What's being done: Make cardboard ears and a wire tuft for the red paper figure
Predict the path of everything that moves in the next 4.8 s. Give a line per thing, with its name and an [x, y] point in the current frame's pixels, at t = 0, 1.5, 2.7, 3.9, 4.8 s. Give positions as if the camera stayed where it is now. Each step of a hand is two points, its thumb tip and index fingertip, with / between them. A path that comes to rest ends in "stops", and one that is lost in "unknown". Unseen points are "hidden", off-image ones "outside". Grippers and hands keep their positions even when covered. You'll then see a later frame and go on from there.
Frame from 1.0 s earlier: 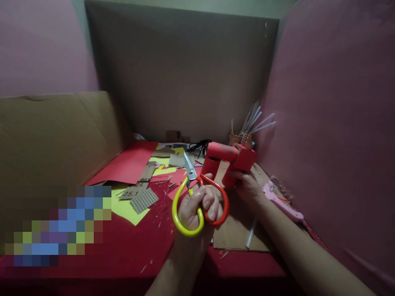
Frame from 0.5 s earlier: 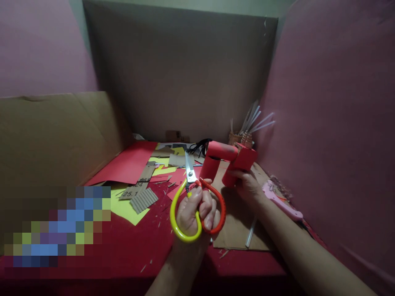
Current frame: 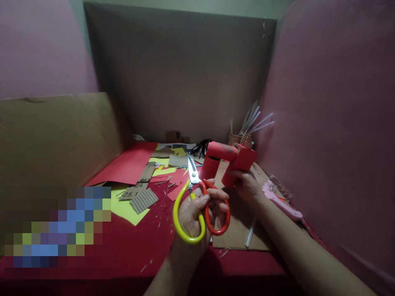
red and yellow scissors: [198, 199] [190, 192] [195, 216] [190, 203] [170, 195]
left hand: [210, 198]/[211, 185] [201, 191]/[207, 179] [203, 217]/[218, 215] [197, 197]/[201, 184] [176, 194]/[171, 195]

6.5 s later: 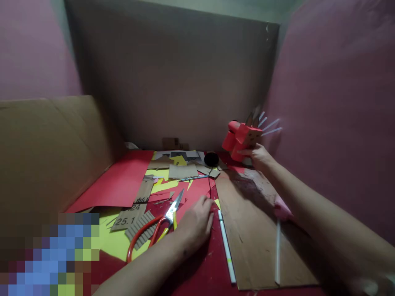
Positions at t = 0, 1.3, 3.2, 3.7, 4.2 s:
red paper figure: [242, 139] [229, 152] stops
left hand: [211, 212]/[217, 208] [213, 218]/[219, 218] unknown
right hand: [237, 152]/[240, 143] [228, 154]/[229, 153] outside unknown

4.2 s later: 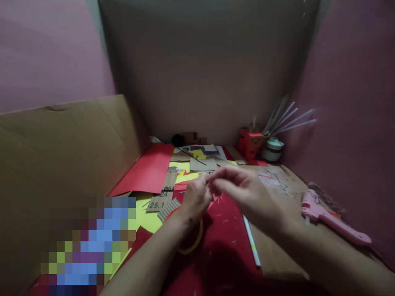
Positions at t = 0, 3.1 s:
large cardboard sheet: [68, 169] outside
right hand: [215, 193]/[207, 192] [214, 205]/[208, 203]

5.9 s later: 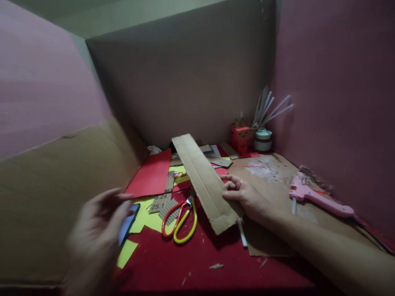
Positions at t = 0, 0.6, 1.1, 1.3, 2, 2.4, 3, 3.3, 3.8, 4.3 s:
long cardboard strip: [204, 183] [208, 170] [206, 172] [206, 172] [195, 167] [186, 162] [188, 167] [186, 170] [190, 170] [181, 168]
right hand: [222, 197]/[220, 181] [220, 197]/[216, 184] [218, 202]/[212, 194] [217, 202]/[212, 193] [221, 208]/[212, 199] [219, 203]/[213, 199] [220, 197]/[218, 201] [220, 199]/[218, 203] [214, 202]/[213, 204] [219, 188]/[224, 192]

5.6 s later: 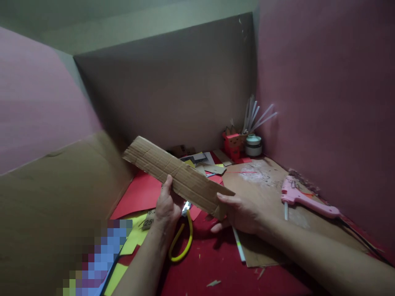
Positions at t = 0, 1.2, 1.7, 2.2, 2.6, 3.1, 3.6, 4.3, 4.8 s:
long cardboard strip: [178, 178] [186, 191] [187, 191] [192, 183] [192, 175] [192, 170] [201, 170] [202, 165] [218, 163]
left hand: [172, 176]/[179, 172] [188, 187]/[187, 179] [191, 188]/[190, 182] [210, 201]/[207, 192] [210, 200]/[208, 193] [206, 191]/[209, 187] [215, 200]/[210, 189] [212, 196]/[206, 204] [214, 199]/[211, 205]
right hand: [217, 196]/[208, 194] [212, 223]/[199, 221] [214, 222]/[204, 226] [212, 223]/[207, 225] [210, 217]/[208, 216] [211, 203]/[210, 200] [216, 197]/[218, 194] [215, 206]/[216, 195] [218, 193]/[214, 186]

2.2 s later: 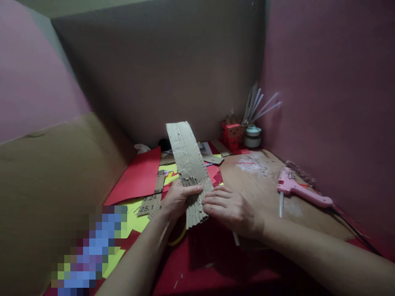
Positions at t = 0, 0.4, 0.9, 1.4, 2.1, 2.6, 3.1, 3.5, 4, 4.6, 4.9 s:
long cardboard strip: [190, 171] [190, 163] [190, 158] [199, 158] [201, 153] [217, 151] [202, 154] [195, 159] [171, 180] [201, 154] [202, 157]
left hand: [208, 189]/[205, 180] [207, 188]/[205, 182] [204, 180]/[206, 176] [213, 188]/[208, 177] [210, 184]/[204, 192] [212, 187]/[209, 193] [210, 191]/[212, 187] [205, 194]/[207, 191] [200, 189]/[200, 188] [212, 190]/[209, 182] [213, 189]/[211, 188]
right hand: [209, 210]/[204, 212] [207, 204]/[205, 203] [208, 191]/[207, 188] [213, 185]/[216, 183] [212, 194]/[214, 183] [216, 181]/[212, 174] [208, 195]/[202, 186] [216, 200]/[206, 190] [219, 198]/[205, 196] [215, 191]/[209, 190] [214, 193]/[205, 190]

